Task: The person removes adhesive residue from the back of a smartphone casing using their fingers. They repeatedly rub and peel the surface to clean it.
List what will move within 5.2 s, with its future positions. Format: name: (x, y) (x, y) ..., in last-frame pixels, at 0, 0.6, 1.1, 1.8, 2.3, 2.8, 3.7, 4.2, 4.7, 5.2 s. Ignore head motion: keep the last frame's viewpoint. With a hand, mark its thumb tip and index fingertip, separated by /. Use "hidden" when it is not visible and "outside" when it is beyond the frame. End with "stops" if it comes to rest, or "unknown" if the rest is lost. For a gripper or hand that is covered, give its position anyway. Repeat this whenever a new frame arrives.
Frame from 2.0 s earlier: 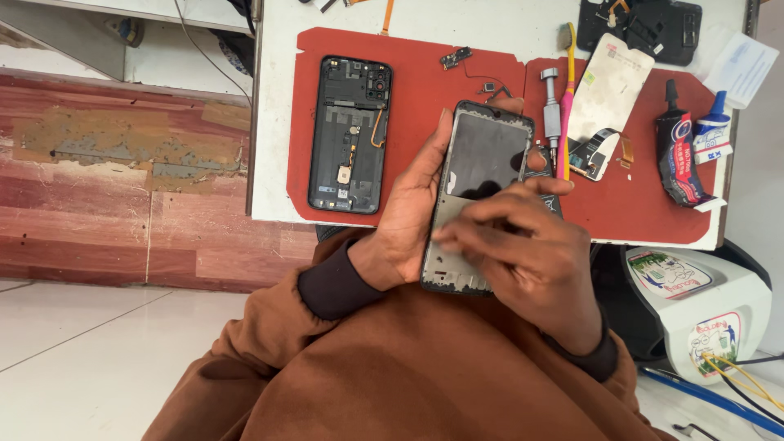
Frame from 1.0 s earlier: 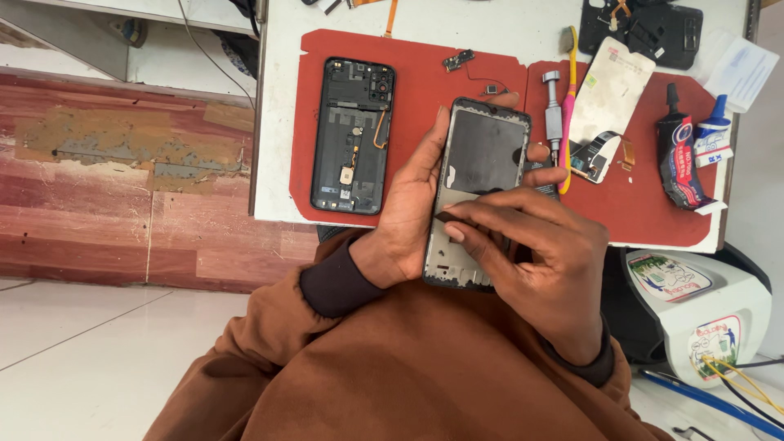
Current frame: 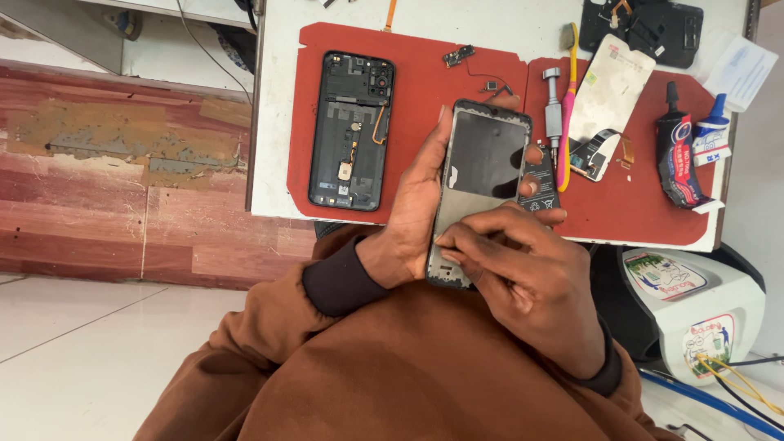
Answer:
small dark scraper blade: (446, 250) (447, 253) (446, 246) (445, 235) (448, 231) (447, 239) stops
left hand: (437, 111)/(512, 110) (435, 114)/(504, 103) (433, 107)/(500, 101) (425, 100)/(496, 92) (430, 97)/(502, 89) (433, 96)/(504, 92) (428, 106)/(497, 97) (434, 97)/(507, 98) (435, 97)/(502, 100) (432, 101)/(501, 93)
right hand: (452, 249)/(450, 228) (453, 256)/(451, 237) (452, 250)/(447, 237) (448, 242)/(449, 222) (450, 237)/(453, 220) (448, 247)/(449, 228) (449, 258)/(444, 243) (449, 248)/(450, 229) (448, 252)/(450, 231) (447, 254)/(444, 234)

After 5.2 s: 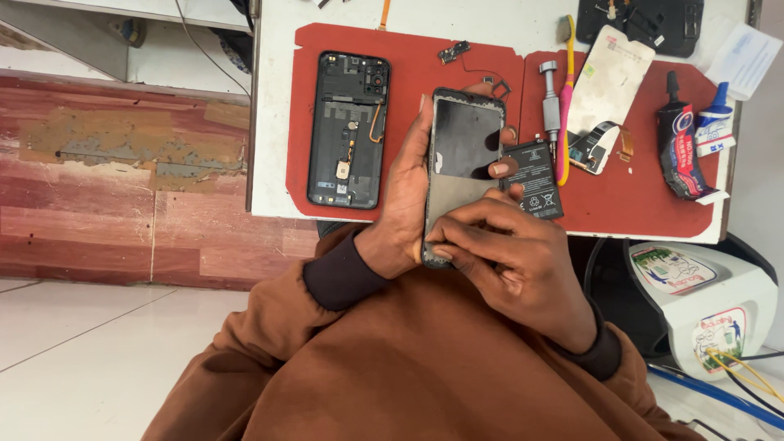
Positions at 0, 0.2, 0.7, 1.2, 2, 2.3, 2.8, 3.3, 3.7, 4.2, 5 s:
phone mid-frame with grey and black plate: (464, 179) (463, 183) (462, 178) (462, 178) (467, 179) (471, 178) (461, 172) (468, 174) (489, 213) (544, 168) (504, 162)
small dark scraper blade: (439, 241) (439, 241) (439, 239) (436, 237) (444, 239) (448, 240) hidden hidden hidden (669, 134) hidden
left hand: (421, 99)/(489, 89) (419, 103)/(488, 93) (420, 96)/(490, 91) (422, 98)/(488, 90) (431, 96)/(496, 94) (430, 95)/(505, 88) (411, 88)/(487, 78) (415, 79)/(502, 80) (458, 110)/(530, 97) (531, 194)/(502, 83) (535, 221)/(461, 78)
right hand: (439, 250)/(436, 231) (444, 258)/(435, 243) (441, 244)/(441, 226) (438, 244)/(438, 225) (443, 258)/(434, 238) (449, 247)/(452, 225) (504, 229)/(507, 218) outside/(775, 183) (658, 119)/(643, 127) (608, 125)/(645, 135) outside/(781, 232)

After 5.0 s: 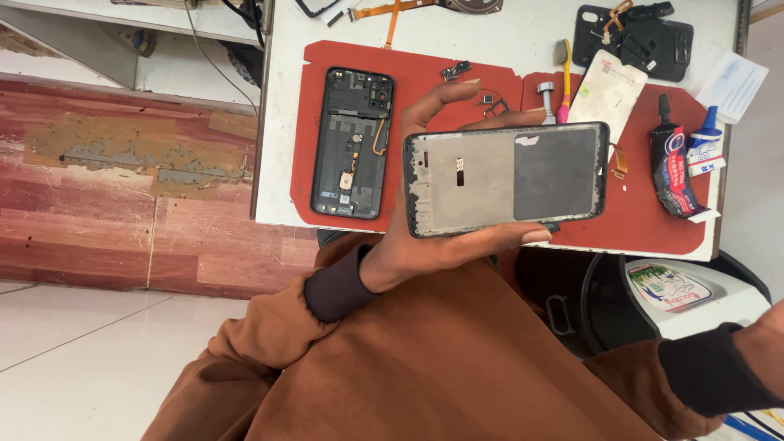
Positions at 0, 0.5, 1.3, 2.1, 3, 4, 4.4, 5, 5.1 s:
phone mid-frame with grey and black plate: (507, 179) (505, 182) (514, 189) (504, 172) (488, 150) (488, 161) (484, 162) (490, 173) (490, 174)
small dark scraper blade: hidden hidden (472, 169) (454, 183) (442, 194) (446, 187) (429, 198) (444, 198) (454, 196)
left hand: (537, 236)/(467, 98) (543, 247)/(482, 116) (533, 221)/(486, 163) (495, 193)/(475, 163) (506, 193)/(474, 147) (485, 187)/(466, 144) (479, 199)/(457, 160) (481, 211)/(467, 165) (497, 207)/(467, 164)
right hand: outside/(783, 251) (666, 214)/(651, 228) (482, 184)/(492, 156) (454, 187)/(469, 168) (443, 201)/(454, 181) (450, 194)/(461, 170) (431, 203)/(438, 183) (450, 202)/(455, 187) (458, 201)/(463, 182)

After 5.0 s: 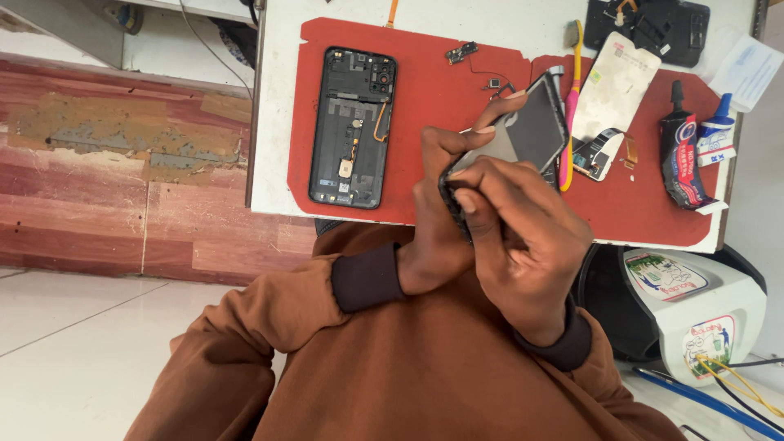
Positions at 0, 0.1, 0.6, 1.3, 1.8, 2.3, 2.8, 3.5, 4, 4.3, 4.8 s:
phone mid-frame with grey and black plate: (506, 157) (506, 157) (508, 156) (508, 154) (507, 157) (508, 162) (511, 165) (512, 169) (509, 167) (514, 170) (513, 173)
small dark scraper blade: (457, 183) (467, 181) (463, 177) (465, 178) (458, 180) (457, 180) (462, 182) (472, 186) (471, 185) (471, 185) (469, 197)
left hand: (496, 197)/(480, 148) (512, 193)/(480, 147) (509, 191)/(484, 144) (511, 186)/(488, 146) (510, 185)/(478, 148) (497, 184)/(475, 155) (510, 192)/(486, 147) (520, 198)/(482, 155) (493, 203)/(490, 156) (524, 196)/(485, 156) (507, 203)/(484, 161)
right hand: (463, 187)/(469, 171) (472, 186)/(477, 166) (464, 181)/(472, 163) (470, 183)/(474, 165) (462, 184)/(472, 165) (457, 181)/(471, 170) (463, 186)/(476, 168) (473, 193)/(479, 176) (448, 204)/(460, 187) (474, 189)/(481, 171) (468, 199)/(476, 182)

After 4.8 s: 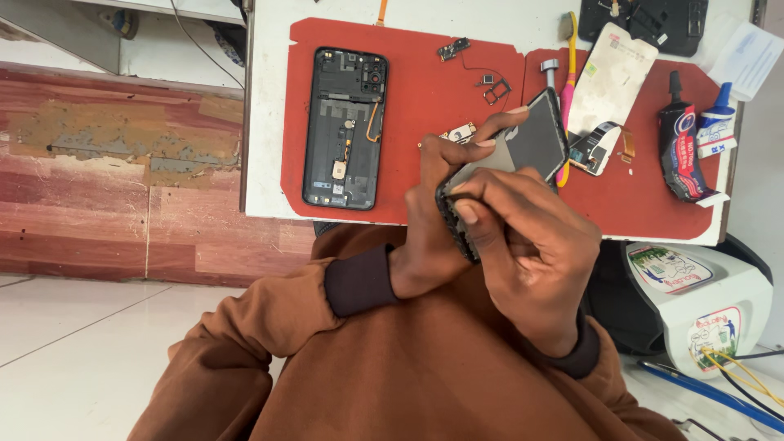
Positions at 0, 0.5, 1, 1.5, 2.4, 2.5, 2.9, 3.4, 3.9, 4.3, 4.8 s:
small dark scraper blade: (461, 197) (456, 201) (465, 184) (456, 185) (459, 190) (460, 183) (463, 177) (456, 198) (463, 184) (466, 183) (469, 181)
left hand: (499, 202)/(476, 159) (498, 202)/(481, 157) (517, 199)/(481, 158) (495, 196)/(477, 162) (498, 194)/(482, 154) (494, 189)/(480, 155) (482, 188)/(480, 152) (494, 199)/(480, 157) (512, 199)/(476, 155) (489, 208)/(479, 160) (504, 195)/(478, 157)
right hand: (459, 199)/(467, 181) (453, 203)/(461, 181) (468, 192)/(473, 171) (453, 193)/(464, 175) (458, 192)/(470, 178) (460, 185)/(470, 176) (462, 180)/(474, 170) (453, 196)/(469, 183) (464, 187)/(473, 174) (454, 201)/(472, 181) (462, 192)/(478, 176)

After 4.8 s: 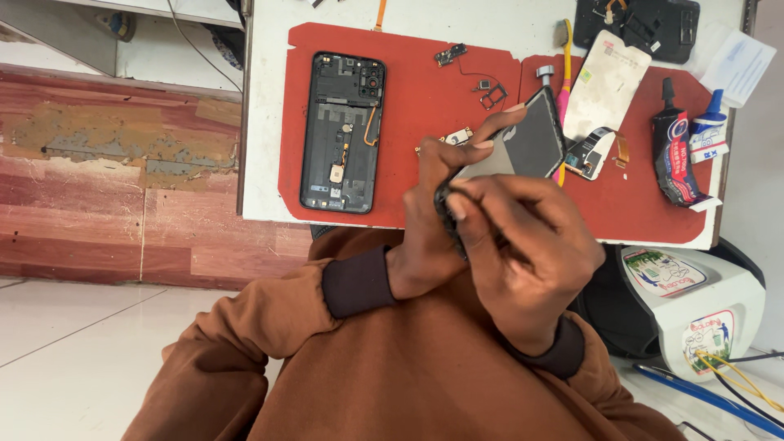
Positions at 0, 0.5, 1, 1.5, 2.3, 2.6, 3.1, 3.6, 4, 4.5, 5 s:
phone mid-frame with grey and black plate: (503, 170) (501, 175) (499, 175) (499, 177) (505, 175) (505, 178) (504, 173) (506, 175) (500, 175) (514, 187) (503, 200)
small dark scraper blade: (466, 184) (469, 182) (465, 185) (461, 187) (463, 195) (464, 199) (459, 190) (465, 186) (501, 192) (573, 207) (471, 181)
left hand: (501, 198)/(474, 160) (513, 201)/(475, 163) (496, 198)/(474, 161) (507, 202)/(472, 165) (500, 204)/(481, 169) (499, 205)/(476, 170) (487, 199)/(480, 162) (476, 190)/(484, 166) (449, 187)/(471, 155) (544, 258)/(471, 169) (503, 218)/(472, 167)
right hand: (460, 194)/(475, 179) (473, 191)/(486, 172) (452, 199)/(464, 179) (463, 193)/(471, 174) (449, 203)/(466, 187) (459, 197)/(474, 182) (453, 192)/(467, 181) (462, 186)/(476, 176) (501, 199)/(510, 183) (553, 210)/(585, 186) (478, 197)/(500, 161)

